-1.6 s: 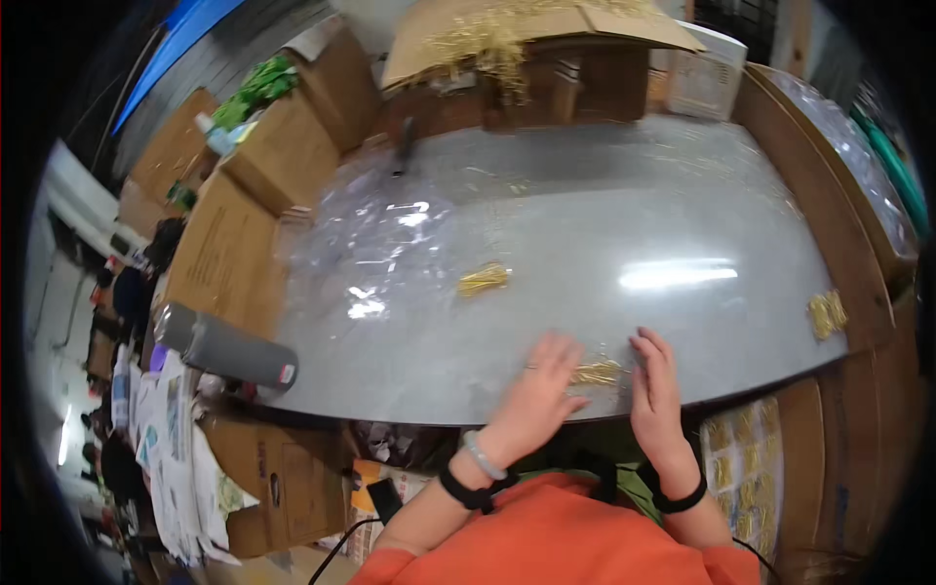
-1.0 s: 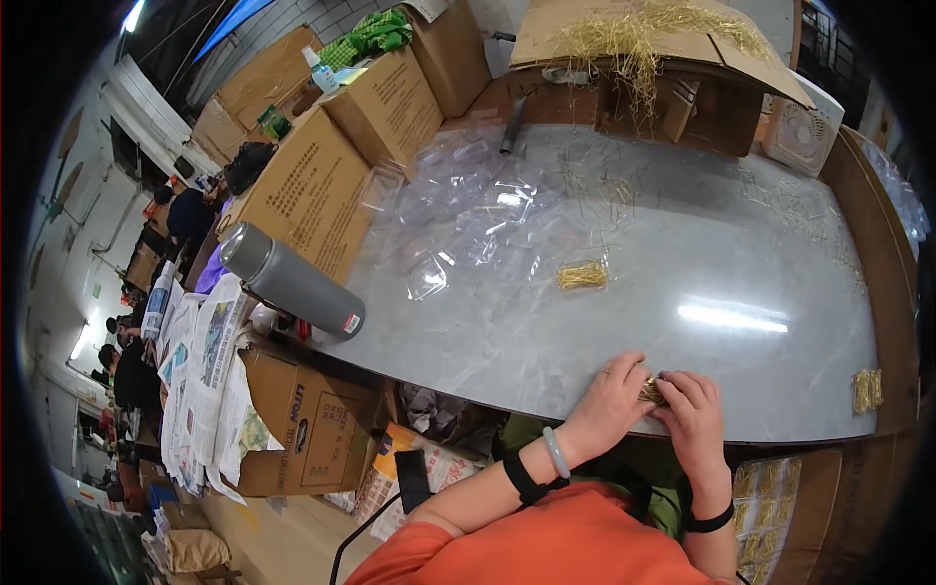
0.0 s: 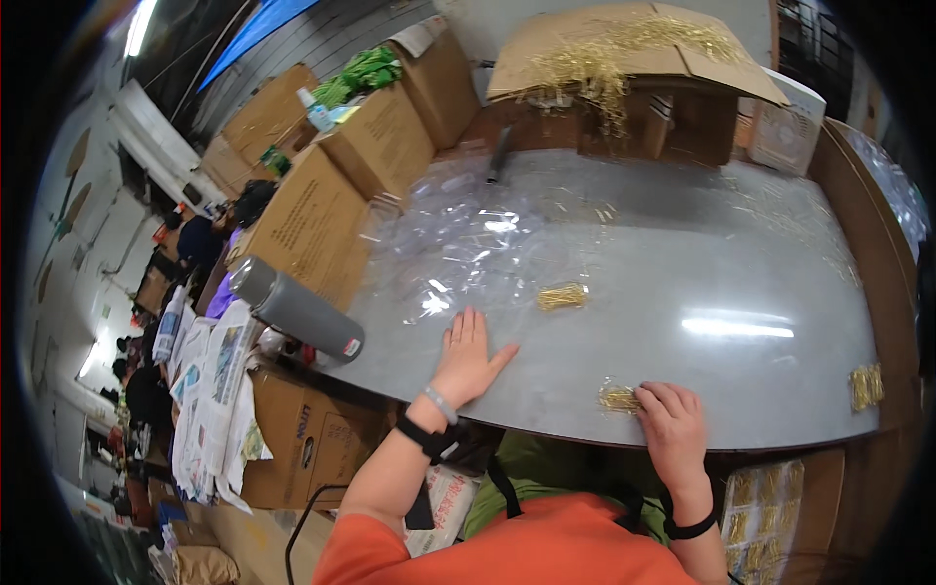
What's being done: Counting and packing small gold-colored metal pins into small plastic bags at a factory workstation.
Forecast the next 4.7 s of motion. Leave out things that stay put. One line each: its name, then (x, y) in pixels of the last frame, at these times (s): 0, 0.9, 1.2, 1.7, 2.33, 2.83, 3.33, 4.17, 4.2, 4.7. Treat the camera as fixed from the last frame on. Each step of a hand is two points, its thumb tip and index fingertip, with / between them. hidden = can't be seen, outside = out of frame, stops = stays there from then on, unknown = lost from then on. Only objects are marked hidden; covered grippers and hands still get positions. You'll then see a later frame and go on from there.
bunch of gold pins: (620, 398) (623, 407) (591, 404) (598, 405) (607, 407) (624, 402) (626, 405) (613, 405) (613, 405) (605, 404)
left hand: (514, 348)/(475, 314) (609, 442)/(610, 371) (584, 426)/(585, 361) (606, 417)/(617, 372) (591, 423)/(603, 366) (608, 420)/(621, 377) (606, 420)/(618, 389) (607, 421)/(619, 388) (606, 421)/(619, 389) (518, 324)/(520, 320)
right hand: (643, 414)/(643, 392) (622, 416)/(647, 376) (603, 418)/(600, 385) (583, 401)/(605, 364) (623, 435)/(628, 380) (631, 422)/(637, 387) (631, 420)/(643, 382) (625, 419)/(629, 388) (627, 417)/(629, 389) (624, 418)/(628, 399)

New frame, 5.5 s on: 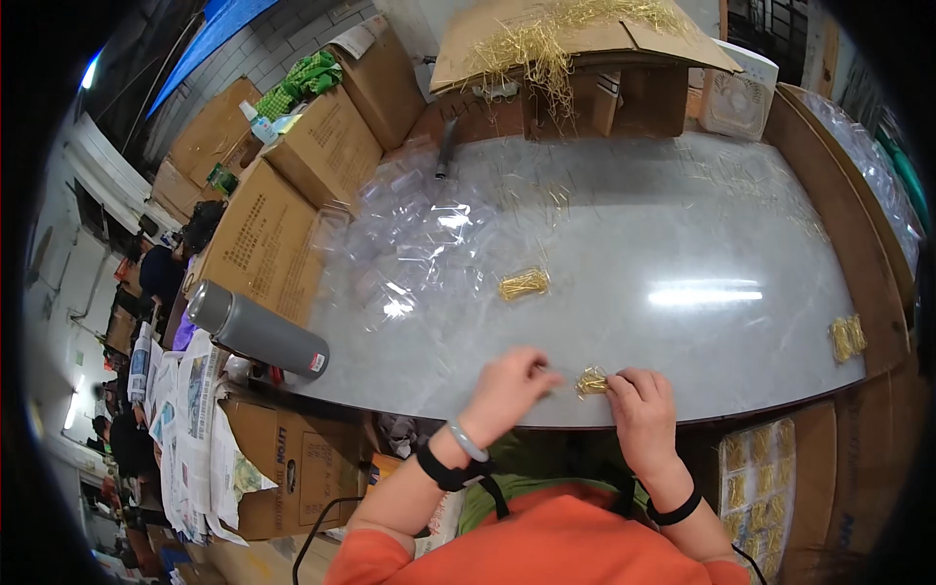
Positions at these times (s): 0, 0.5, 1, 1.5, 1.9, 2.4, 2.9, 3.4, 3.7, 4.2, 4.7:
bunch of gold pins: (592, 382) (616, 367) (610, 373) (576, 447) hidden hidden hidden hidden hidden hidden hidden
clear plastic pack of gold pins: (522, 284) (529, 297) (585, 458) (578, 453) (581, 400) (597, 395) (590, 397) (589, 396) (588, 399) (604, 394) (551, 368)
bunch of gold pins: (553, 200) (553, 200) (553, 200) (553, 200) (553, 200) (553, 200) (553, 200) (553, 200) (553, 200) (553, 200) (585, 240)
left hand: (557, 375)/(543, 365) (505, 305)/(507, 314) (555, 461)/(561, 463) (553, 454)/(558, 458) (555, 406)/(549, 383) (587, 420)/(580, 370) (582, 419)/(581, 372) (581, 419)/(563, 358) (577, 416)/(580, 373) (594, 431)/(588, 381) (546, 403)/(528, 356)
right hand: (613, 396)/(614, 379) (633, 382)/(636, 368) (629, 386)/(630, 373) (599, 456)/(598, 439) (605, 402)/(599, 387) (600, 424)/(617, 379) (589, 421)/(602, 378) (593, 395)/(604, 367) (584, 404)/(594, 365) (606, 341)/(605, 298) (591, 296)/(584, 267)

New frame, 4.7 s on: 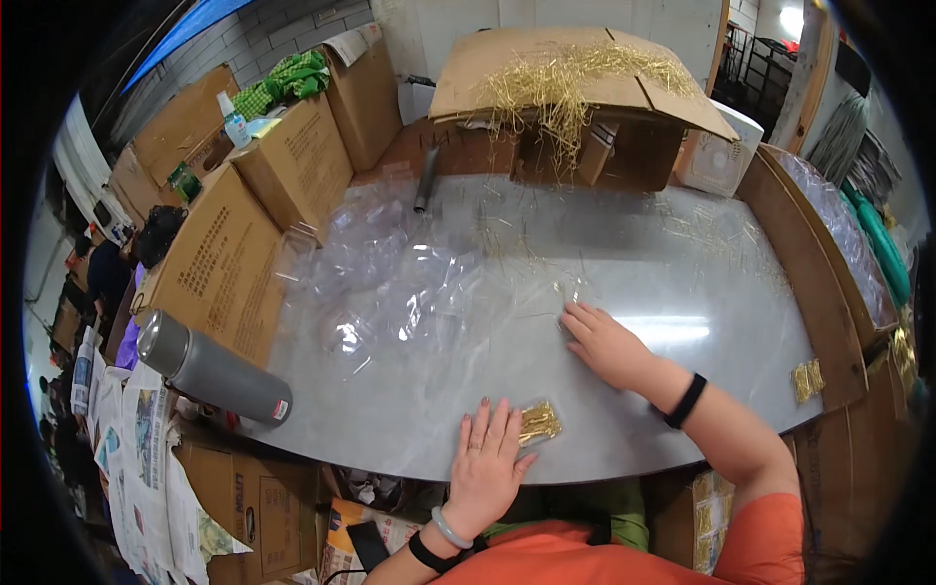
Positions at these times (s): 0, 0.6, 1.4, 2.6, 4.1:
clear plastic pack of gold pins: (537, 423) (522, 416) (515, 411) (507, 409) (784, 387)
bunch of gold pins: (567, 292) (557, 339) (587, 368) (567, 346) (587, 422)
left hand: (531, 457)/(514, 412) (519, 450)/(493, 397) (573, 466)/(567, 430) (612, 463)/(590, 426) (588, 456)/(574, 405)
right hand: (571, 348)/(563, 318) (592, 437)/(581, 384) (619, 420)/(608, 398) (527, 419)/(495, 387) (713, 385)/(740, 350)

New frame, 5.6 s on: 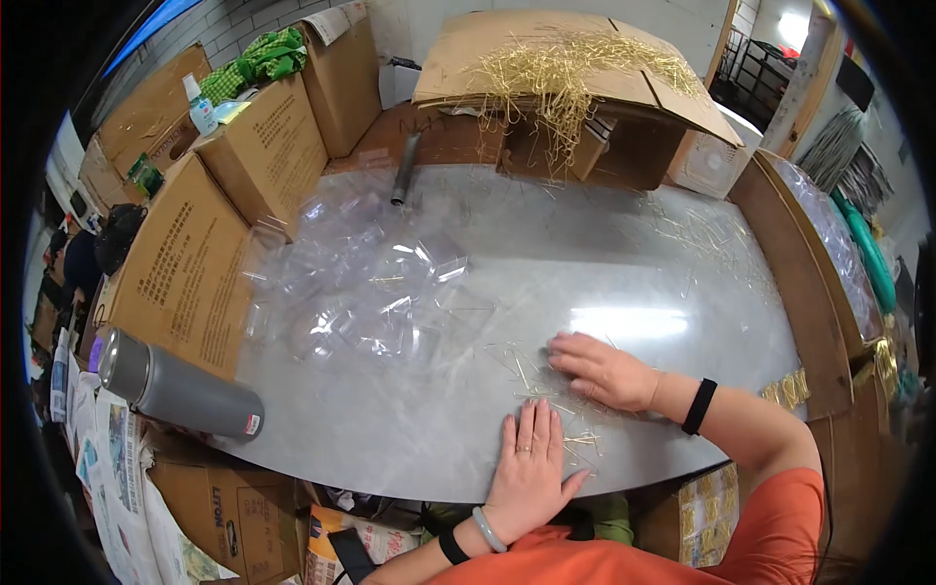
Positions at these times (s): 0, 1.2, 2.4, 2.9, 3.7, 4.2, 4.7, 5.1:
bunch of gold pins: (556, 409) (567, 439) (568, 453) (578, 455) (549, 463) (548, 457) (544, 453) (589, 456)
left hand: (585, 472)/(551, 415) (563, 472)/(555, 403) (549, 472)/(546, 417) (560, 467)/(567, 422) (536, 477)/(535, 429) (536, 460)/(547, 441) (528, 464)/(532, 435) (562, 475)/(576, 430)
right hand: (575, 379)/(555, 349) (592, 454)/(575, 412) (597, 469)/(604, 431) (592, 460)/(583, 426) (576, 475)/(564, 454) (565, 473)/(561, 443) (568, 474)/(561, 447) (609, 467)/(615, 421)

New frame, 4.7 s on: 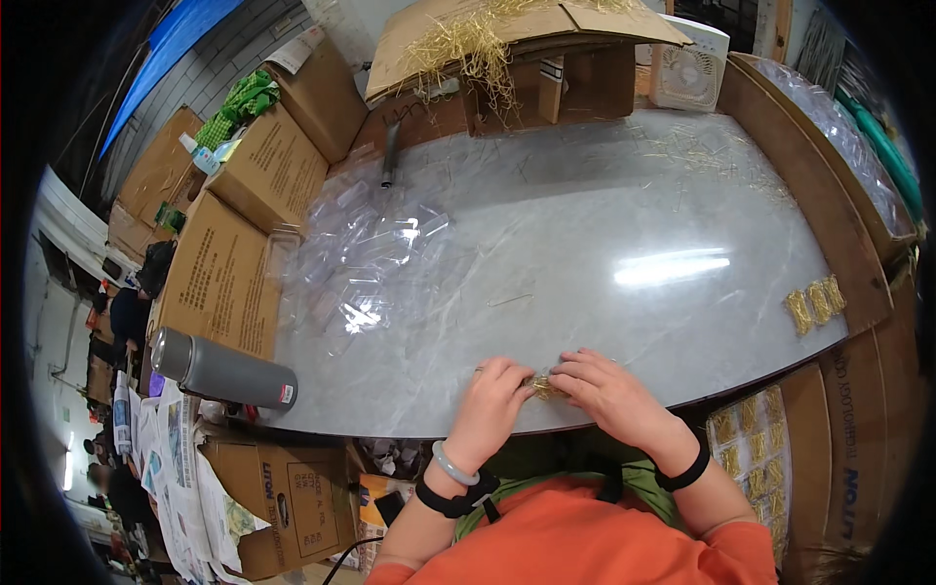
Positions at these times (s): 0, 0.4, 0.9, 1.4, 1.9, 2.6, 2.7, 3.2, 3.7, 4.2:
bunch of gold pins: (540, 385) (584, 383) (569, 385) (567, 387) (582, 389) (598, 397) (591, 390) (586, 392) stops
left hand: (531, 399)/(528, 369) (566, 408)/(569, 358) (559, 404)/(560, 361) (556, 403)/(560, 364) (569, 408)/(574, 377) (577, 423)/(584, 388) (574, 419)/(580, 386) (564, 419)/(574, 386) (571, 408)/(570, 378) (569, 408)/(572, 379)
right hand: (570, 405)/(554, 376) (611, 394)/(603, 342) (581, 403)/(579, 361) (582, 401)/(574, 367) (502, 226)/(485, 209) (507, 190)/(509, 168) (530, 213)/(526, 186) (544, 189)/(549, 167) (491, 216)/(478, 201) (551, 318)/(524, 286)

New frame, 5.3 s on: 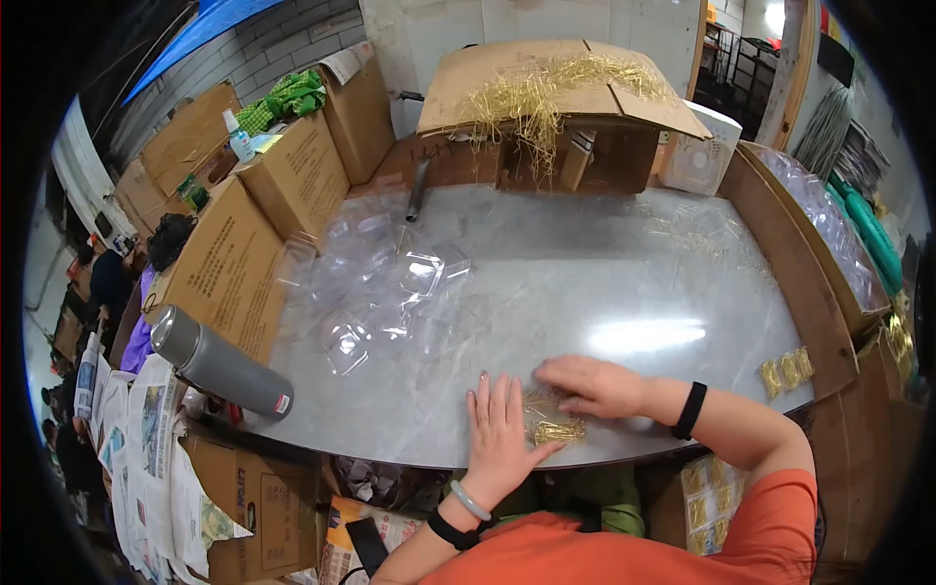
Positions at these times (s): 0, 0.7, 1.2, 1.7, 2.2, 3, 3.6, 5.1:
bunch of gold pins: (553, 424) (568, 424) (567, 425) (562, 432) (551, 431) (572, 423) (562, 427) (564, 428)
left hand: (560, 440)/(514, 381) (568, 445)/(556, 399) (564, 445)/(558, 392) (559, 453)/(556, 392) (545, 457)/(543, 386) (560, 454)/(556, 397) (551, 444)/(552, 390) (548, 450)/(553, 408)
right hand: (562, 409)/(540, 378) (607, 419)/(612, 391) (574, 432)/(577, 392) (575, 446)/(574, 397) (559, 461)/(559, 395) (584, 435)/(590, 395) (575, 415)/(558, 375) (576, 439)/(567, 409)

